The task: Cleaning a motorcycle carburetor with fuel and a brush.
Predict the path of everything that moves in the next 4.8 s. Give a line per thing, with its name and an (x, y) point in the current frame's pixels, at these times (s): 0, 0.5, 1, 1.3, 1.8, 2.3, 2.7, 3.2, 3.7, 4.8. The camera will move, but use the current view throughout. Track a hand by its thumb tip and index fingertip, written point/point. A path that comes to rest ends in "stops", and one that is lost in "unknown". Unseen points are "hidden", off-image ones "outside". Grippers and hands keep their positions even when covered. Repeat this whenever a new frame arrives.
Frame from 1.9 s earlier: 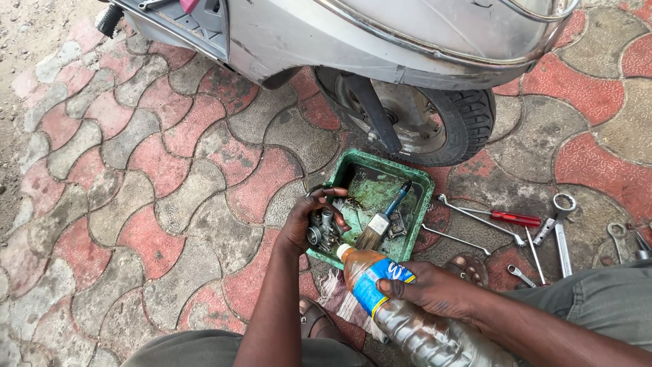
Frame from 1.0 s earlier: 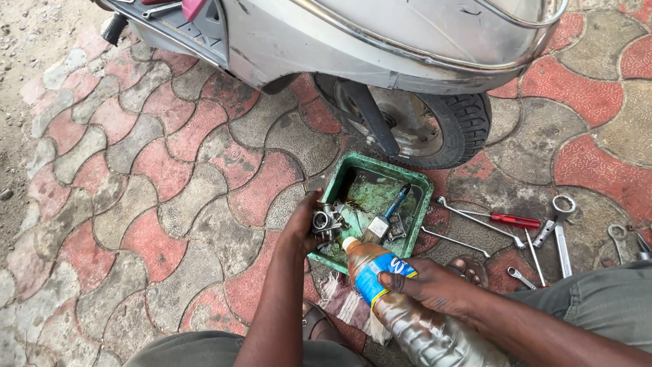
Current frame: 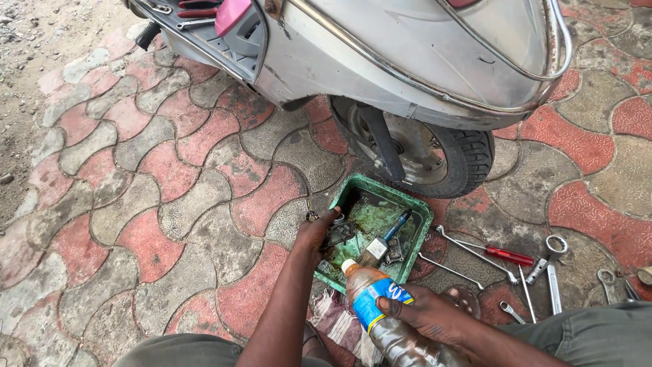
metal carburetor: (338, 232) (343, 233) (347, 237) (344, 237) (341, 225) (338, 228) (351, 233) (350, 213) (348, 227) (344, 229)
plastic fuel bottle with blue label: (395, 326) (394, 325) (400, 318) (404, 315) (402, 316) (397, 324) (399, 322) (407, 317) (404, 320) (409, 314)
left hand: (338, 208)/(335, 220) (343, 210)/(335, 225) (351, 216)/(344, 228) (347, 216)/(337, 226) (343, 211)/(338, 215) (330, 208)/(340, 214) (342, 215)/(349, 213) (364, 226)/(345, 201) (342, 217)/(339, 218) (339, 218)/(338, 219)
right hand: (385, 297)/(379, 303) (382, 301)/(379, 306) (386, 294)/(382, 299) (388, 287)/(385, 292) (384, 290)/(379, 294) (380, 296)/(376, 299) (381, 293)/(375, 297) (387, 288)/(382, 289) (381, 291)/(377, 292) (388, 282)/(387, 285)

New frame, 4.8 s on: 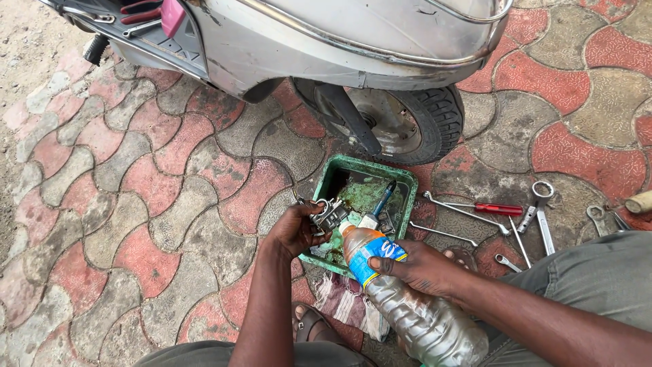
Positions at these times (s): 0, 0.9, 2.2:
metal carburetor: (328, 215) (329, 213) (319, 201)
plastic fuel bottle with blue label: (400, 291) (401, 299) (485, 209)
left hand: (322, 205)/(322, 206) (315, 218)/(329, 197) (326, 221)/(312, 201)
right hand: (374, 262)/(378, 265) (369, 277)/(370, 270) (463, 199)/(483, 169)

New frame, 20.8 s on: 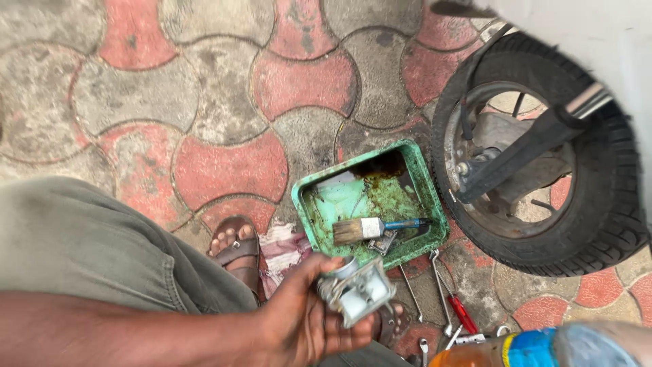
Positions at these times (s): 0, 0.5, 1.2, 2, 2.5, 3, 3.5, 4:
metal carburetor: (356, 292) (370, 222) (366, 218) (370, 211) (376, 216) (377, 216) (372, 224) (383, 240)
plastic fuel bottle with blue label: hidden (382, 340) outside outside outside (385, 366) outside outside
left hand: (332, 259)/(370, 287) (357, 201)/(364, 207) (372, 207)/(361, 206) (369, 225)/(359, 195) (373, 235)/(371, 196) (372, 238)/(371, 198) (365, 242)/(374, 208) (362, 247)/(386, 234)

